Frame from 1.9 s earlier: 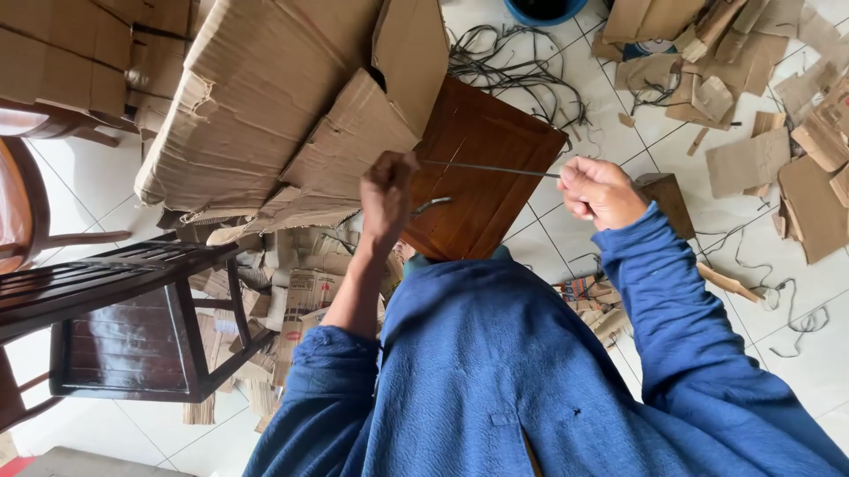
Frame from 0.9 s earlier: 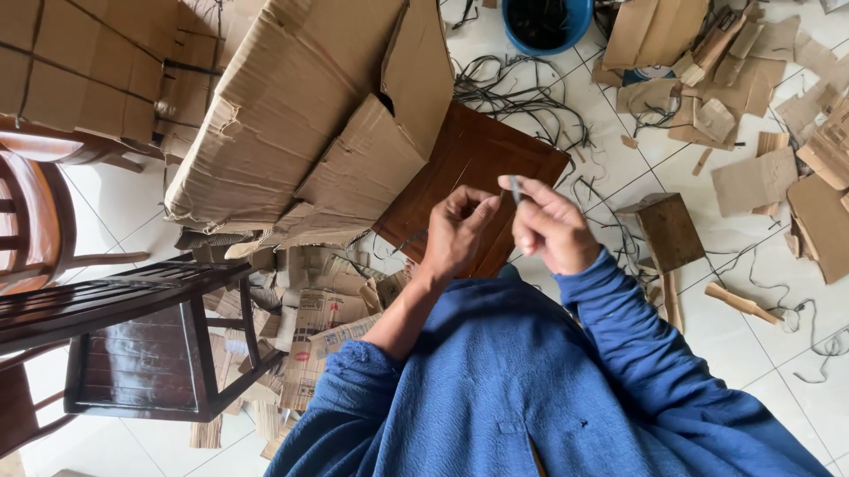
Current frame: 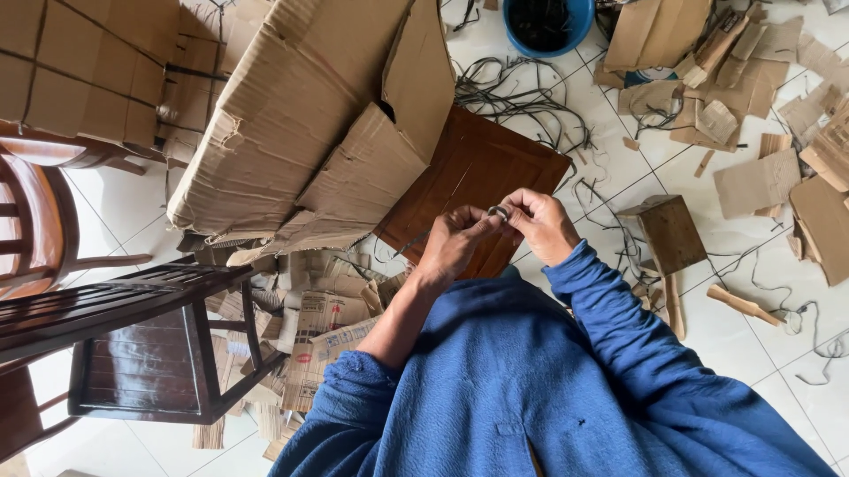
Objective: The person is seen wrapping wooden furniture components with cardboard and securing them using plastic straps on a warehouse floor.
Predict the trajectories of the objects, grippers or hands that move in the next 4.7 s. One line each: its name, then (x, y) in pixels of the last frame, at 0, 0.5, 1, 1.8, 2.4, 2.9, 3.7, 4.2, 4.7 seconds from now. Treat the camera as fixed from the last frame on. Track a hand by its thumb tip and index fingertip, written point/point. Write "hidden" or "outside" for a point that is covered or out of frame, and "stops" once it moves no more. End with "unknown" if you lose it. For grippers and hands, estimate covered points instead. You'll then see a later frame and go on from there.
thin black plastic strap: (497, 211) (490, 206) (495, 211) (492, 203) (492, 210) (498, 211) (495, 220) (502, 211) (515, 205)
left hand: (507, 215)/(504, 223) (492, 211)/(490, 213) (489, 208)/(479, 190) (488, 212)/(481, 202) (493, 217)/(496, 220) (498, 213)/(496, 222) (485, 222)/(492, 236) (481, 222)/(487, 238) (469, 224)/(475, 241)
right hand: (498, 207)/(498, 213) (501, 205)/(495, 195) (504, 206)/(500, 202) (498, 204)/(497, 201) (500, 205)/(498, 203) (495, 222)/(496, 179) (506, 201)/(507, 213) (529, 181)/(529, 194) (575, 159)/(566, 195)

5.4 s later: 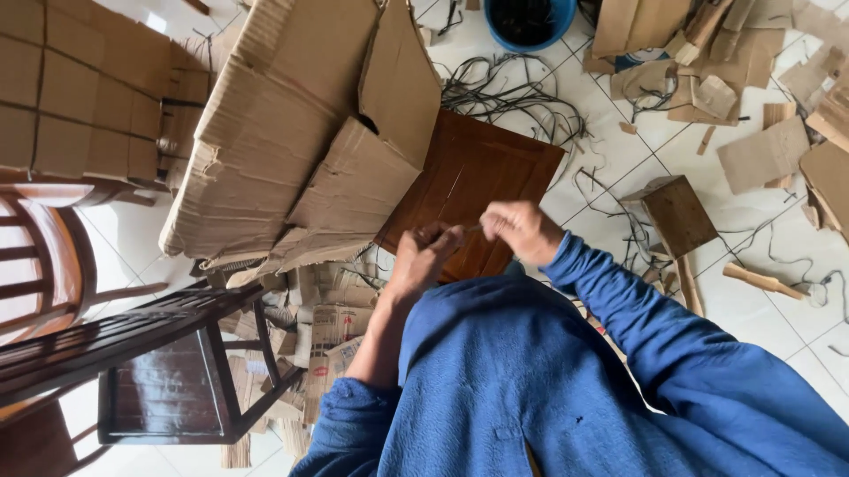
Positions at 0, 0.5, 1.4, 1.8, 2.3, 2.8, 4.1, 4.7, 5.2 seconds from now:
thin black plastic strap: (472, 228) (453, 222) (424, 257) (470, 228) (479, 197) (494, 203) (477, 199) stops
left hand: (459, 231)/(463, 243) (449, 217)/(456, 231) (392, 203)/(402, 210) (370, 243)/(373, 244) (446, 206)/(452, 215) (482, 209)/(468, 168) (478, 205)/(483, 209) (486, 218)/(484, 223) (486, 212)/(483, 213)
right hand: (485, 216)/(487, 236) (467, 217)/(468, 170) (425, 265)/(437, 280) (563, 171)/(565, 196) (514, 181)/(513, 203) (502, 198)/(499, 218) (491, 210)/(483, 217) (497, 198)/(494, 194) (486, 203)/(481, 196)

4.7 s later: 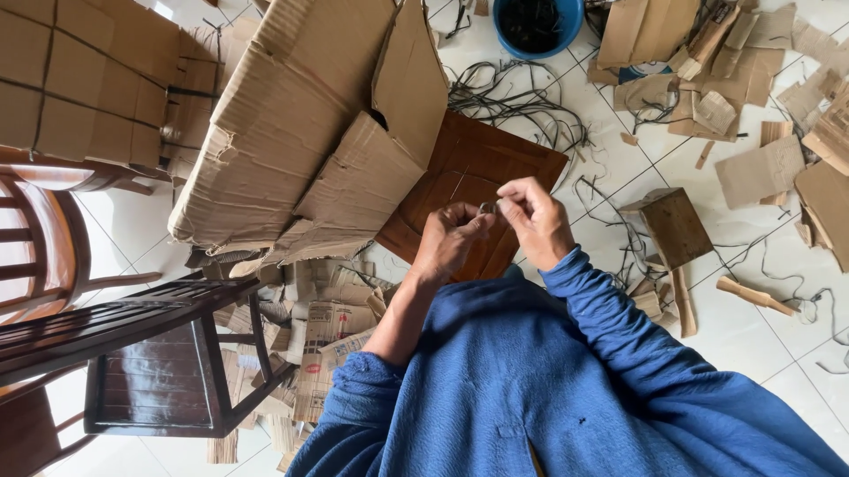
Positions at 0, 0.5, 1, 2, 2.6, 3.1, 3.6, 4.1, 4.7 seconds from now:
thin black plastic strap: (488, 205) (485, 204) (488, 203) (482, 207) (497, 209) (504, 196) (477, 223) (440, 258) (317, 270)
left hand: (493, 218)/(491, 223) (494, 213)/(490, 213) (488, 212)/(494, 207) (494, 205)/(495, 210) (484, 206)/(492, 215) (485, 207)/(488, 218) (468, 218)/(470, 224) (433, 261)/(433, 266) (334, 284)/(340, 282)
right hand: (506, 199)/(502, 194) (495, 203)/(490, 196) (497, 199)/(496, 195) (479, 213)/(474, 196) (508, 190)/(512, 203) (527, 167)/(527, 182) (498, 200)/(479, 166) (453, 251)/(444, 267) (319, 230)/(285, 248)

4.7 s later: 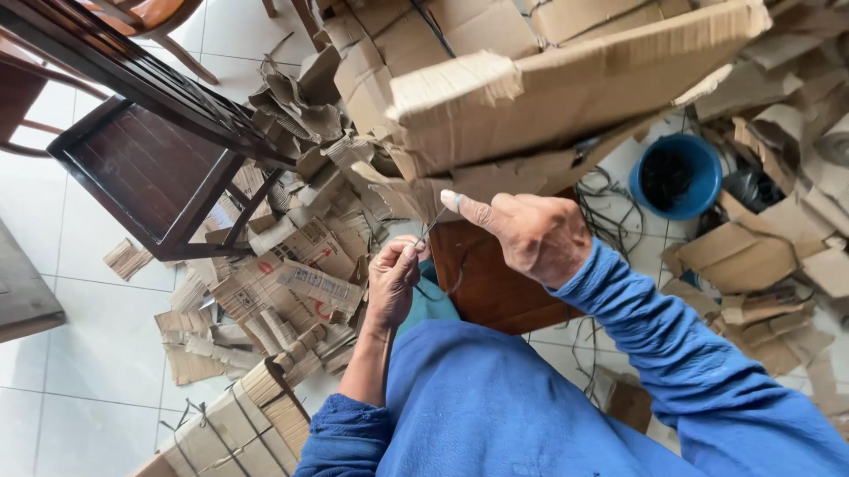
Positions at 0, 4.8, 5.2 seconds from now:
left hand: (414, 245)/(418, 247) (449, 248)/(465, 240) (509, 187)/(514, 185)
right hand: (495, 212)/(453, 198) (541, 186)/(550, 172) (555, 176)/(551, 171)

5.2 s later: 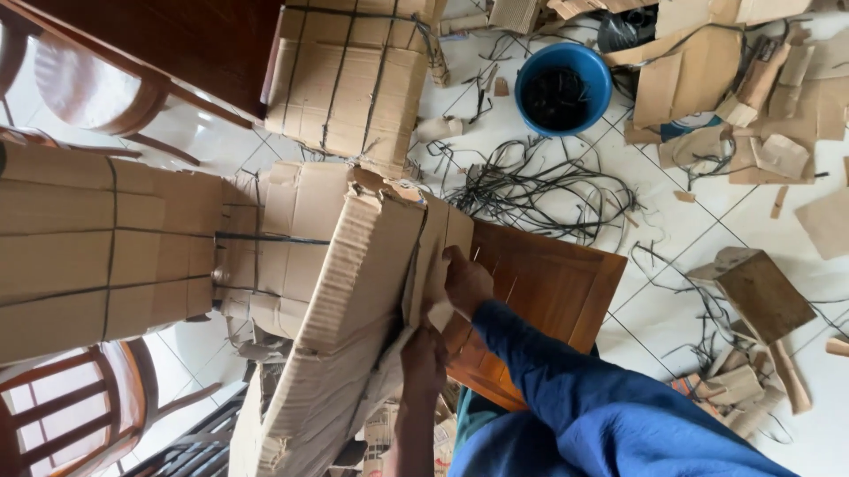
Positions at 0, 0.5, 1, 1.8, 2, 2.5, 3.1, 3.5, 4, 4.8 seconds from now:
thin black plastic strap: hidden (436, 297) (445, 320) (422, 329) (416, 333) (410, 340) (411, 375) (399, 390) (393, 398) (409, 381)
left hand: (426, 321)/(428, 314) (427, 290)/(444, 288) (437, 300)/(448, 306) (442, 337)/(441, 328) (440, 339)/(440, 342) (422, 342)/(434, 353) (403, 386)/(415, 401) (394, 409)/(402, 420) (368, 426)/(380, 431) (372, 417)/(380, 408)
right hand: (452, 262)/(447, 258) (447, 321)/(445, 304) (451, 329)/(445, 314) (423, 336)/(428, 333) (414, 337)/(418, 338) (414, 336)/(415, 336) (430, 349)/(442, 355) (409, 371)/(427, 382) (417, 372)/(430, 379) (434, 343)/(440, 337)

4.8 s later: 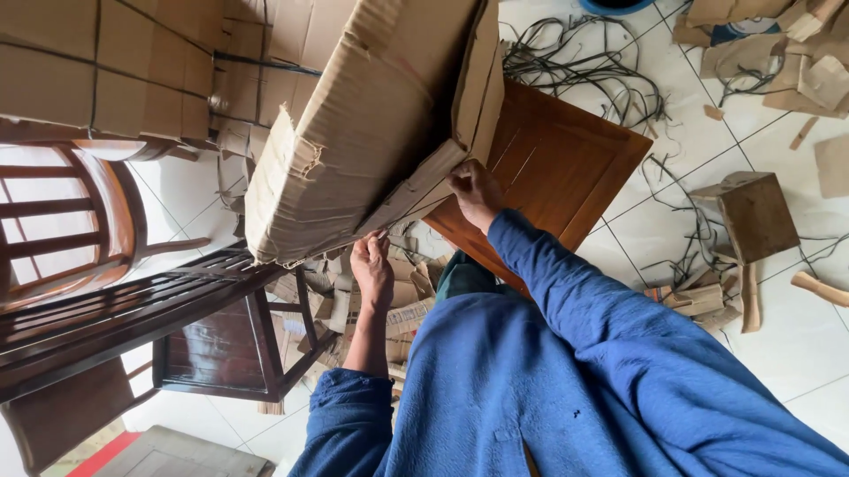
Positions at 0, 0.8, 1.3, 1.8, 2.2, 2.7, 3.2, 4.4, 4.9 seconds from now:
thin black plastic strap: (415, 211) (409, 200) (400, 192) (411, 190) (416, 188) (415, 243) (404, 270) (379, 230) (381, 245)
left hand: (374, 236)/(383, 232) (371, 245)/(368, 248) (359, 248)/(351, 251) (371, 246)/(378, 256) (373, 239)/(371, 258) (374, 234)/(373, 252) (373, 235)/(371, 250) (380, 229)/(379, 246) (375, 244)/(376, 241)
right hand: (445, 178)/(451, 176) (440, 165)/(443, 156) (438, 136)/(443, 142) (453, 133)/(458, 138) (462, 137)/(462, 145) (482, 263)/(466, 261) (452, 294)/(440, 298) (382, 232)/(393, 223) (371, 253)/(378, 244)

